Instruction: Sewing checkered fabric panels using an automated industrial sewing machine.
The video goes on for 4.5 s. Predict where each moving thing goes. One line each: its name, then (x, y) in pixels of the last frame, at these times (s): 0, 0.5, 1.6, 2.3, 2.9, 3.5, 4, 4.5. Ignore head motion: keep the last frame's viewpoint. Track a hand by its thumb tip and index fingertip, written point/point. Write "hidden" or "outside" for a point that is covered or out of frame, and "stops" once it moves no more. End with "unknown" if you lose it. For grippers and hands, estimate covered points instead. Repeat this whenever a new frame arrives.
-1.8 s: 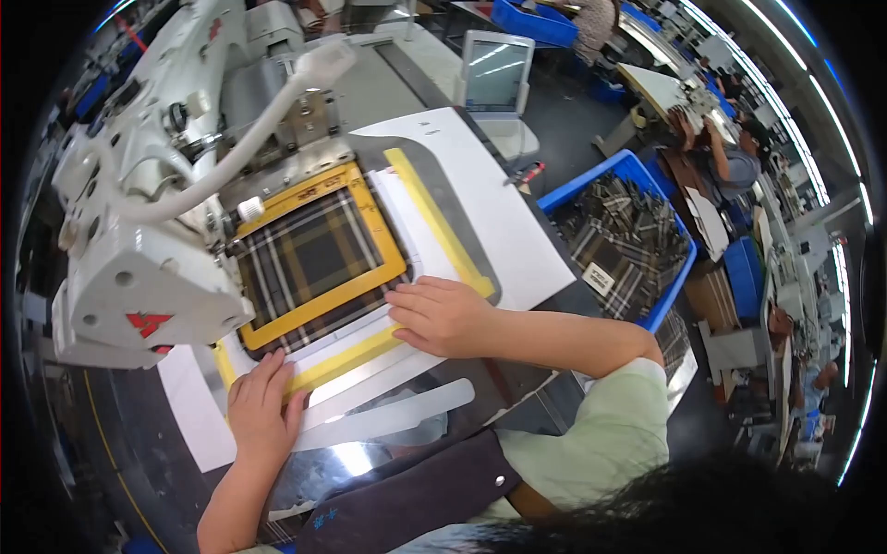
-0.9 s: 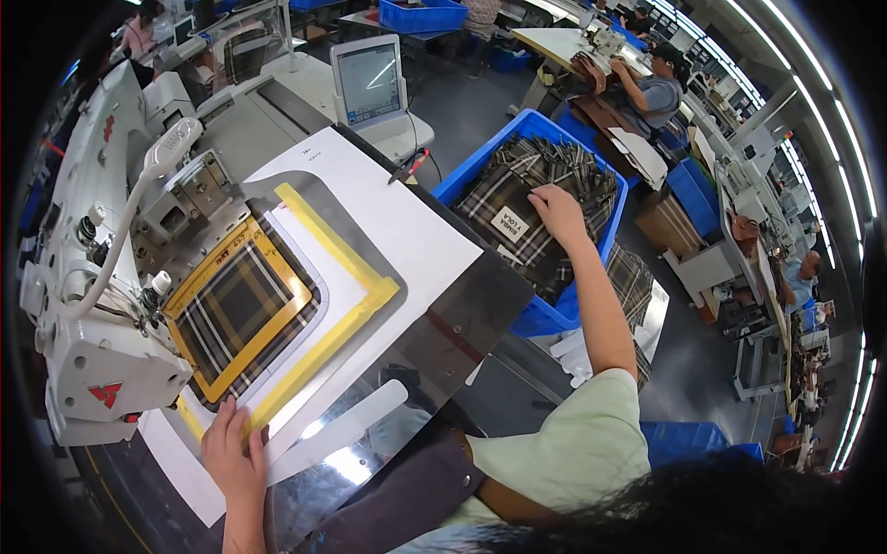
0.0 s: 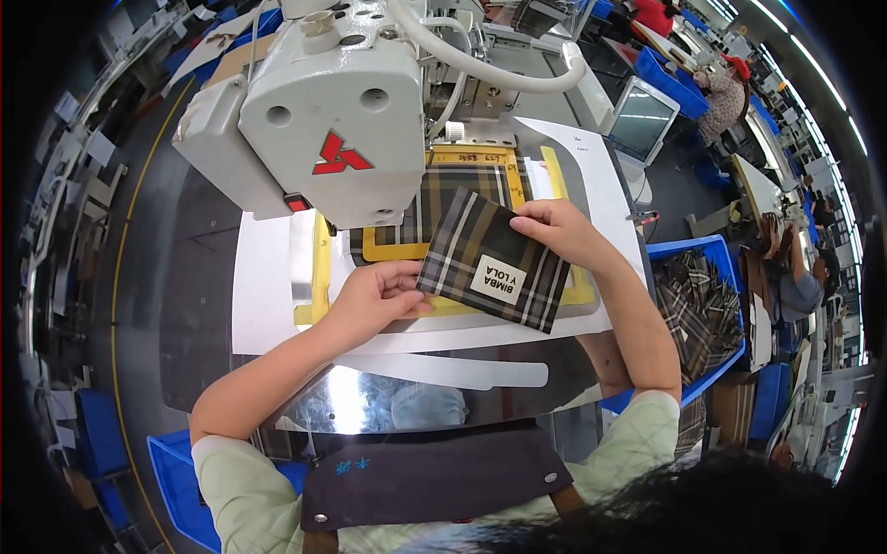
small checkered fabric piece with white label: (495, 262) (493, 216) (460, 193) (461, 196) (454, 194) (455, 195) (456, 198) (448, 193)
left hand: (418, 292)/(424, 271) (342, 255)/(346, 246) (367, 212)/(376, 190) (362, 225)/(371, 198) (367, 219)/(379, 195) (365, 219)/(380, 198) unknown
right hand: (512, 221)/(509, 226) (486, 182)/(488, 180) (425, 169)/(428, 157) (390, 276)/(377, 242) (407, 268)/(394, 244) stops

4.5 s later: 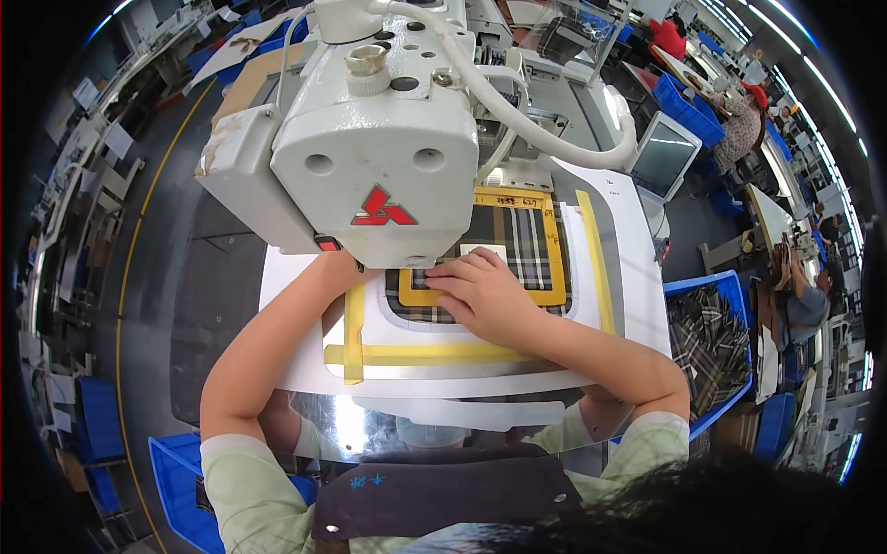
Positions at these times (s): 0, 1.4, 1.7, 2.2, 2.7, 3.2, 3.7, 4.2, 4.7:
small checkered fabric piece with white label: (491, 242) (460, 291) (459, 287) (466, 312) (428, 300) (464, 297) stops
red and black thread snips on a cord: (661, 251) hidden hidden hidden hidden hidden hidden (537, 209) (512, 294)
left hand: (393, 245)/(410, 226) (373, 258)/(368, 232) (391, 248)/(382, 222) (384, 247)/(380, 218) (338, 262)/(336, 238) (367, 256)/(369, 232) (373, 242)/(373, 224) (378, 241)/(383, 229) (381, 244)/(381, 224)
right hand: (443, 300)/(431, 282) (460, 287)/(452, 263) (461, 241)/(447, 196) (415, 255)/(394, 203) (649, 208)/(655, 197) (692, 200)/(694, 201) (773, 166)/(759, 137) (610, 195)/(591, 162) (552, 311)/(570, 259)

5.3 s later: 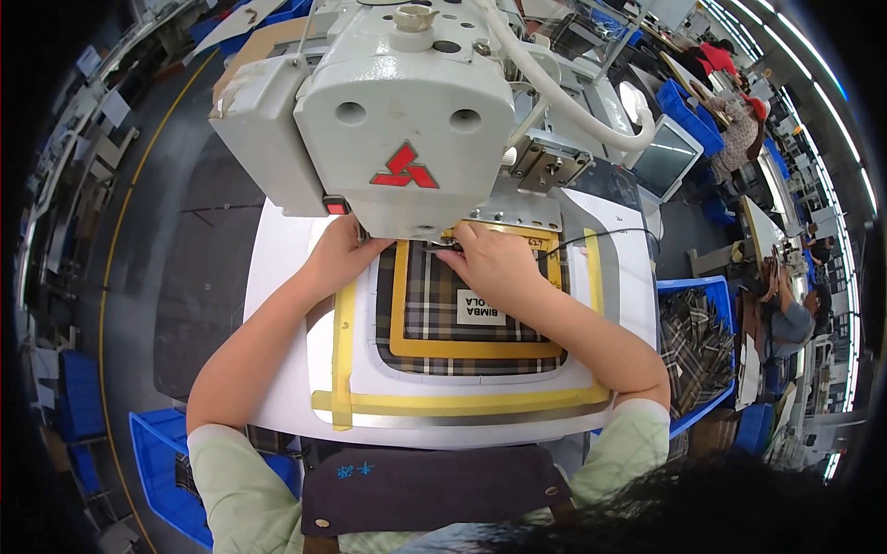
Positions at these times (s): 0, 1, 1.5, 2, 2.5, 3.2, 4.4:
small checkered fabric piece with white label: (468, 294) (469, 295) (431, 333) (329, 318) (327, 327) (327, 329) (352, 316)
red and black thread snips on a cord: (452, 245) (481, 287) (464, 258) hidden hidden (428, 251) hidden
left hand: (391, 232)/(391, 219) (377, 292)/(381, 277) (384, 289)/(396, 277) (374, 300)/(358, 284) (375, 308)/(367, 286) (372, 314)/(363, 291) (373, 268)/(358, 256)
right hand: (444, 254)/(464, 240) (490, 294)/(482, 275) (459, 268)/(469, 254) (425, 260)/(447, 253) (418, 257)/(438, 244) (421, 261)/(443, 253) (415, 261)/(436, 254)

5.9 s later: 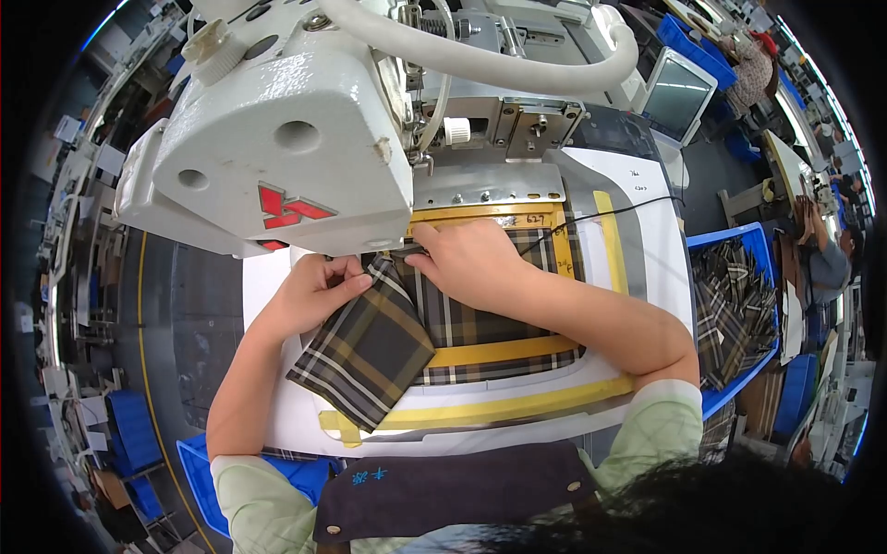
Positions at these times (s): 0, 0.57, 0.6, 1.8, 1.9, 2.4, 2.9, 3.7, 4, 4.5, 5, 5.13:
small checkered fabric piece with white label: (364, 346) (370, 350) (369, 350) (368, 351) (374, 348) (471, 300) (465, 287) (468, 287) (472, 287) (480, 278) stops
red and black thread snips on a cord: (412, 248) (408, 247) (410, 249) (411, 251) (462, 244) (616, 243) stops
left hand: (367, 277)/(354, 293) (366, 281)/(350, 295) (365, 282)/(349, 295) (364, 277)/(362, 289) (359, 267)/(390, 274) (442, 355)/(475, 332) (369, 294)/(374, 262) (405, 323)/(403, 280) (404, 318)/(403, 275) (397, 309)/(395, 269) (338, 300)/(340, 286) (327, 300)/(326, 284)
right hand: (410, 261)/(427, 243) (404, 259)/(423, 240) (407, 258)/(425, 239) (409, 262)/(428, 247) (455, 254)/(472, 238) (534, 251)/(524, 230) (463, 283)/(447, 240) (425, 295)/(408, 262) (425, 288)/(408, 256) (650, 156)/(649, 145) (673, 134)/(673, 127) (667, 127)/(665, 119)

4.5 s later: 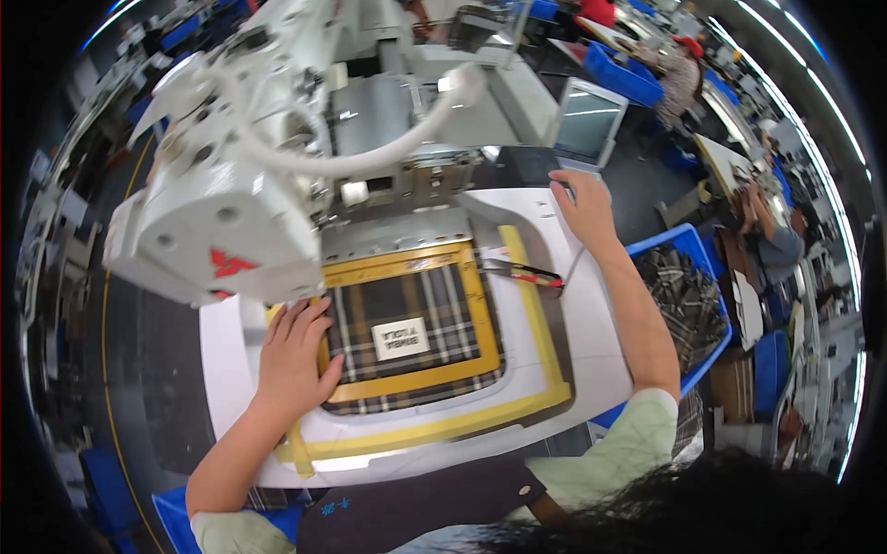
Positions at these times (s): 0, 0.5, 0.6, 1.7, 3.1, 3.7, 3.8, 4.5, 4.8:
left hand: (333, 359)/(327, 323) (283, 355)/(283, 342) (274, 355)/(271, 341) (289, 345)/(285, 328) (337, 395)/(336, 364) (339, 392)/(335, 357) (338, 392)/(334, 357) (341, 392)/(337, 358) (340, 397)/(339, 364)
right hand: (554, 186)/(553, 176) (586, 159)/(585, 152) (580, 153)/(578, 147) (604, 164)/(603, 156) (344, 332)/(324, 309) (345, 325)/(327, 301) (345, 325)/(327, 302) (348, 325)/(332, 304) (349, 332)/(334, 309)

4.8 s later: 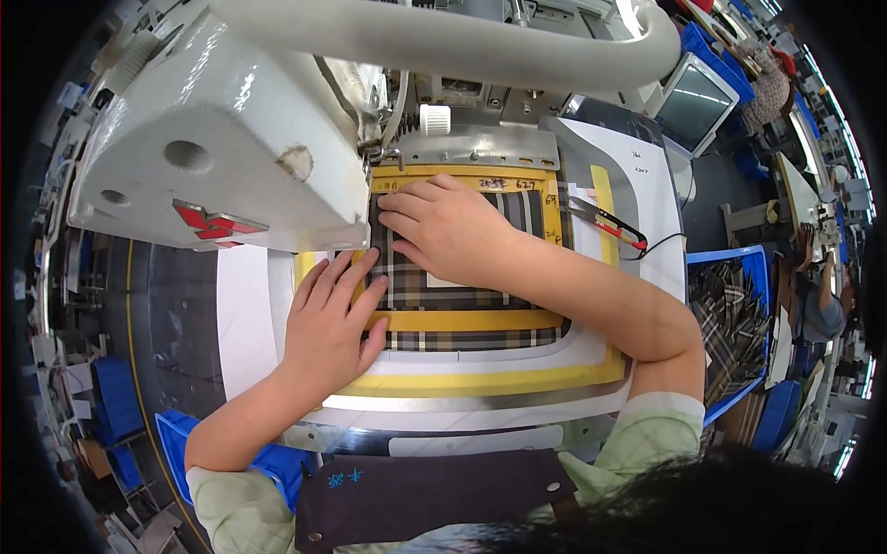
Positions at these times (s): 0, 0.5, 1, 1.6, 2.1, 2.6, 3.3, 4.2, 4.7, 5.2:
small checkered fabric piece with white label: (455, 253) (455, 284) (462, 282) (457, 279) (454, 280) (462, 277) (461, 280) (461, 278) (455, 279) (439, 281)
red and black thread snips on a cord: (611, 226) (611, 226) (611, 226) (611, 226) (611, 226) (644, 252) (652, 263) stops
left hand: (372, 321)/(380, 281) (371, 352)/(376, 316) (379, 344)/(381, 305) (401, 308)/(400, 258) (399, 310)/(411, 257) (442, 313)/(453, 254) (495, 317)/(515, 260) (416, 314)/(414, 261) (409, 312)/(414, 262) (429, 311)/(429, 265)
right hand: (399, 246)/(388, 217) (396, 278)/(382, 250) (416, 288)/(406, 247) (500, 307)/(518, 252) (506, 298)/(529, 248) (644, 273)/(651, 250) (542, 273)/(531, 241) (538, 276)/(535, 245) (536, 279)/(528, 246) (518, 284)/(515, 251)

